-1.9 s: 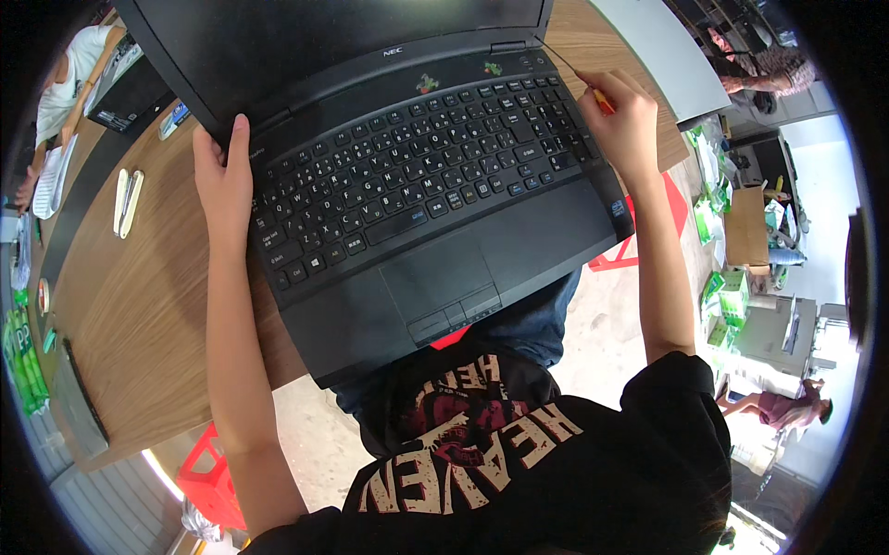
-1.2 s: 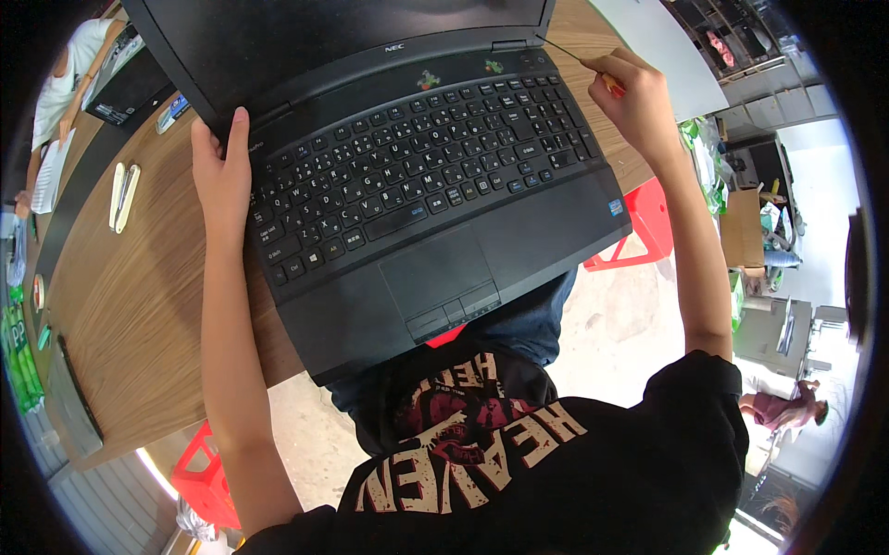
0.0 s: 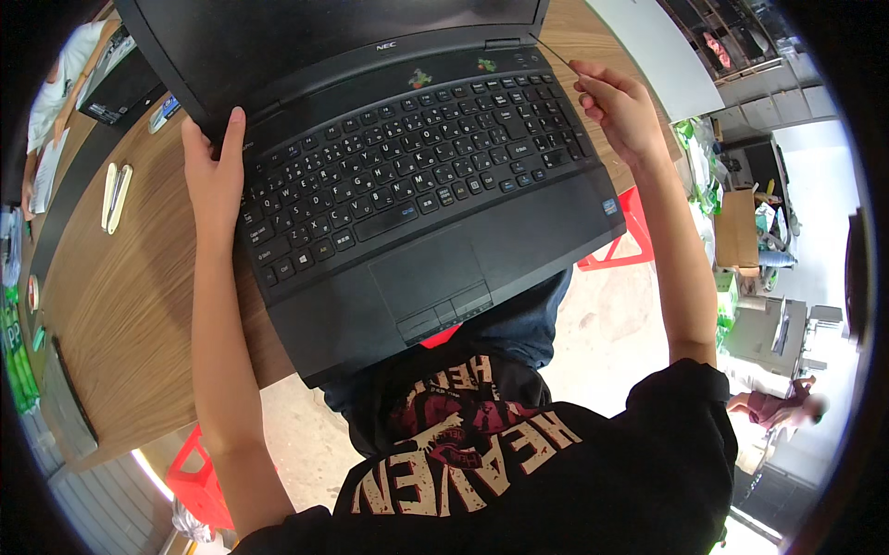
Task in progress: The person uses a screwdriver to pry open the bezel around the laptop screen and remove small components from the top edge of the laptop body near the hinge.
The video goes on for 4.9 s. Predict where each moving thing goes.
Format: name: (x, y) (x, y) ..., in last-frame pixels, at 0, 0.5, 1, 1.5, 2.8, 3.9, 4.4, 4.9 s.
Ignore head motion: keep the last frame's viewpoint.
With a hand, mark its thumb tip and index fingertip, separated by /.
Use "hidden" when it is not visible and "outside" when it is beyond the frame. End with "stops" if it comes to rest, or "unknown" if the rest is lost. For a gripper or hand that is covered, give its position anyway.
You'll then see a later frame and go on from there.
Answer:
left hand: (236, 112)/(221, 105) (231, 111)/(221, 114) (228, 112)/(217, 117) (232, 109)/(217, 120) (232, 107)/(220, 124) (233, 106)/(222, 116) stops
right hand: (583, 78)/(571, 65) (588, 71)/(563, 70) (586, 71)/(573, 57) (590, 71)/(578, 55) (587, 81)/(581, 65) (587, 75)/(588, 71) (582, 78)/(581, 81) (587, 72)/(591, 73)

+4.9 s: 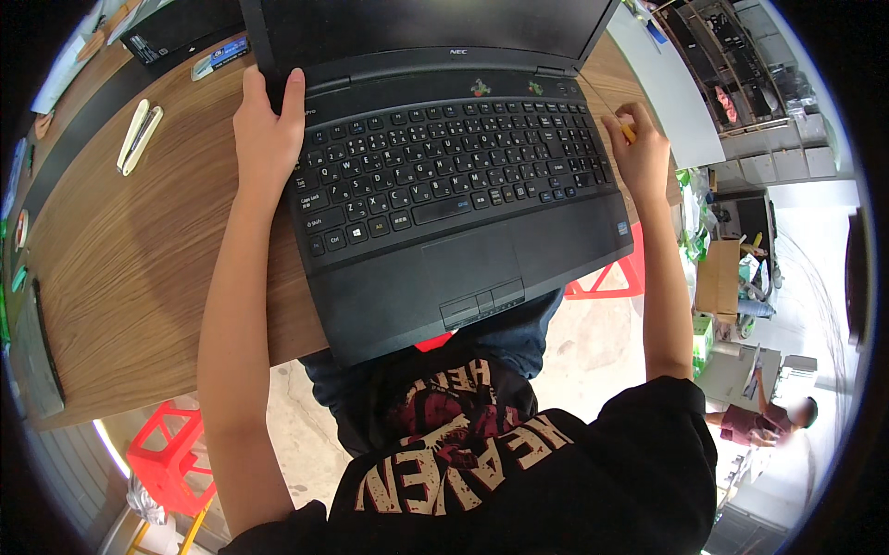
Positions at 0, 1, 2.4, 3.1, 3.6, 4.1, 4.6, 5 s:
yellow and red screwdriver: (620, 123) (633, 105) (616, 121) (617, 120) (618, 119) (622, 123) (627, 124) (632, 120)
right hand: (617, 114)/(619, 115) (609, 99)/(609, 99) (625, 132)/(613, 113) (627, 129)/(615, 111) (628, 128)/(613, 112) (624, 123)/(612, 110) (630, 116)/(620, 103) (630, 119)/(622, 104)

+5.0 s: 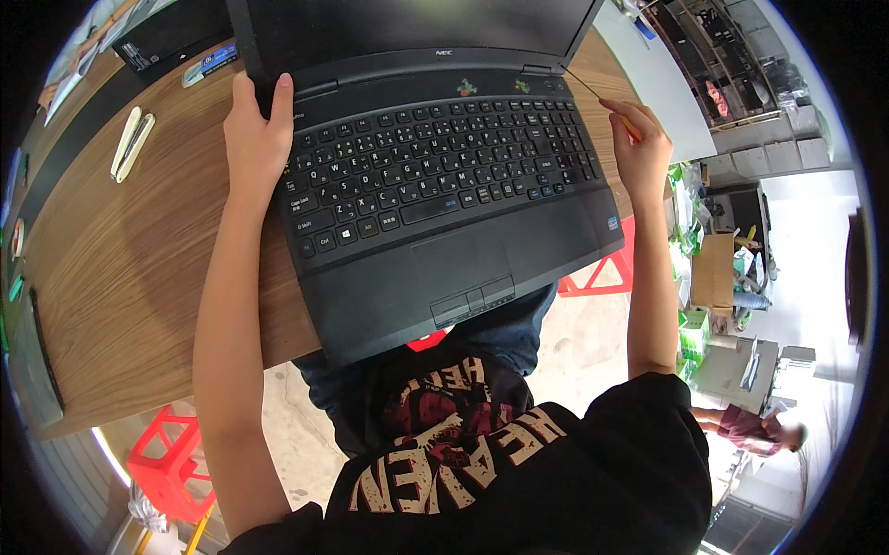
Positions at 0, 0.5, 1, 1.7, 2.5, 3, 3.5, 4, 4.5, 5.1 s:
black NEC laptop: (444, 137) (443, 138) (440, 137) (440, 138) (434, 111) (434, 111) (434, 111) (434, 111) (434, 111) (434, 127)
yellow and red screwdriver: (620, 117) (613, 120) (613, 119) (600, 126) (548, 181) (530, 190) (604, 195) (631, 166) (625, 160) (618, 158)
tiny black screw: hidden hidden hidden hidden (434, 136) (354, 168) (294, 198) (252, 222) stops
left hand: (288, 75)/(269, 89) (287, 77)/(268, 91) (286, 75)/(268, 83) (288, 78)/(266, 91) (419, 130)/(440, 120) (279, 194)/(279, 173) (262, 219)/(254, 214) (251, 196)/(258, 190) (208, 185)/(206, 176) (184, 182)/(178, 181)
right hand: (617, 115)/(609, 101) (609, 111)/(606, 100) (611, 118)/(606, 99) (599, 129)/(597, 113) (541, 181)/(533, 161) (519, 194)/(513, 171) (599, 201)/(606, 183) (632, 166)/(626, 157) (627, 165)/(618, 150) (619, 163)/(615, 153)

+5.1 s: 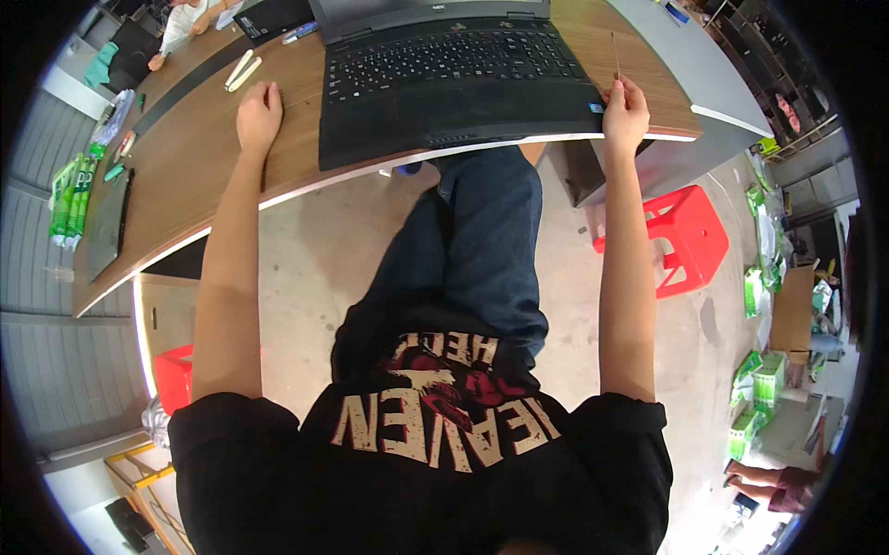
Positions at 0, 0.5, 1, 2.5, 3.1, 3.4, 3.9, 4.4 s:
black NEC laptop: (444, 58) (444, 52) (437, 53) (401, 49) (399, 42) (400, 43) (387, 39) (387, 39)
yellow and red screwdriver: (618, 80) (624, 81) (382, 28) (390, 28) (362, 52) (357, 56) stops
left hand: (275, 84)/(272, 86) (324, 37)/(327, 28) (336, 41)/(338, 34) stops
right hand: (617, 82)/(617, 79) (624, 87)/(624, 80) (403, 36)/(373, 26) (409, 29)/(378, 22) (368, 59)/(357, 40) (360, 61)/(353, 45) stops

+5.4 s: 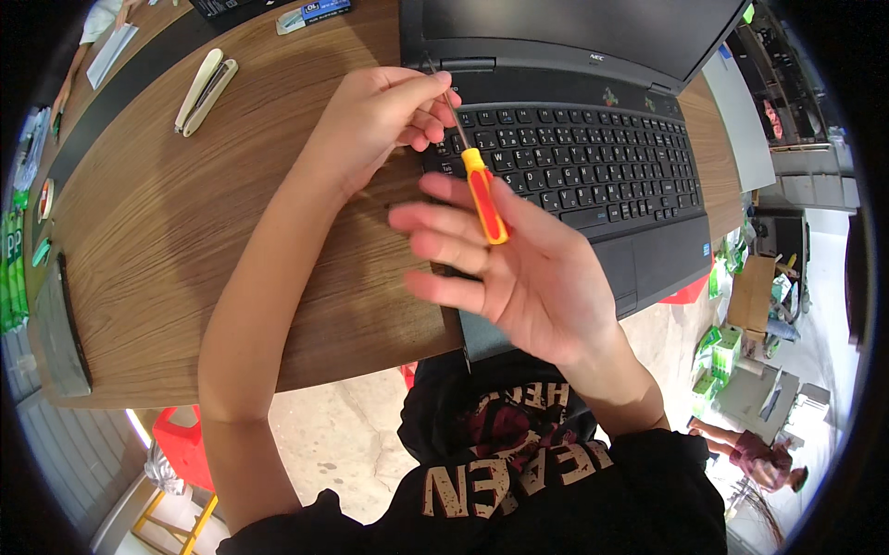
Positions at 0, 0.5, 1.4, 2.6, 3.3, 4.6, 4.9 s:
left hand: (459, 74)/(454, 105) (389, 37)/(392, 11) (402, 35)/(405, 37) (403, 41)/(406, 42) (463, 87)/(442, 118) (450, 77)/(461, 91) (454, 74)/(454, 90)
right hand: (508, 174)/(436, 174) (492, 171)/(410, 173) (469, 195)/(478, 196) (466, 183)/(471, 130) (456, 200)/(473, 136) (464, 215)/(486, 177) (495, 215)/(472, 198)

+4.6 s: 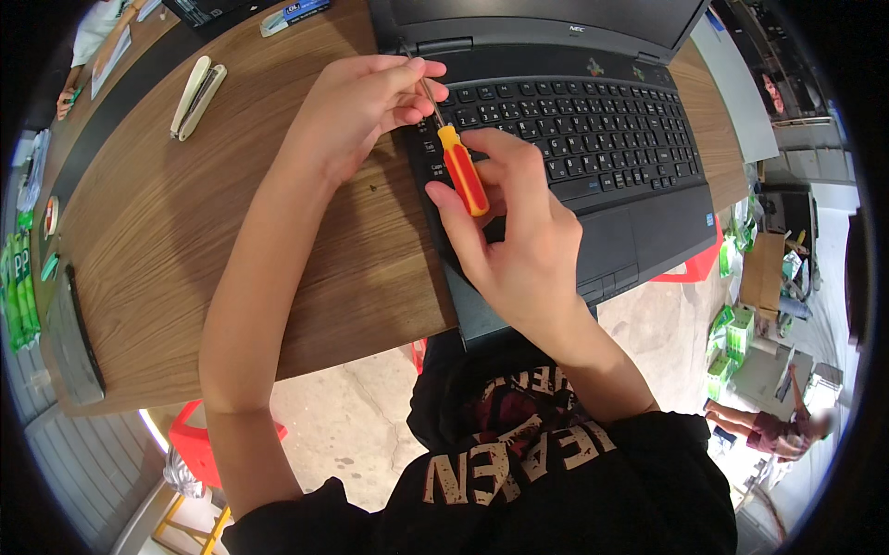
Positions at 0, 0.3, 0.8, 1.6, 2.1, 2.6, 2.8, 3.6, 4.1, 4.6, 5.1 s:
black NEC laptop: (558, 105) (558, 105) (558, 105) (558, 105) (558, 105) (558, 105) (558, 105) (558, 105) (558, 105) (559, 85) (552, 78)
yellow and red screwdriver: (447, 136) (449, 130) (434, 129) (432, 126) (441, 137) (440, 131) (445, 135) (700, 211) (692, 221) (713, 238) (709, 238)
left hand: (423, 60)/(438, 73) (427, 57)/(432, 73) (417, 50)/(438, 66) (405, 41)/(422, 55) (392, 43)/(407, 63) (398, 45)/(405, 61) (399, 46)/(403, 58) (352, 185)/(347, 186) (342, 196)/(339, 188) (327, 119)/(323, 96) outside
right hand: (444, 190)/(462, 150) (477, 188)/(449, 172) (451, 206)/(439, 183) (452, 196)/(438, 182) (463, 214)/(429, 193) (470, 207)/(458, 211) (488, 207)/(467, 213) (693, 245)/(693, 244) (687, 249)/(691, 254) (739, 232)/(730, 208) (735, 225)/(721, 201)

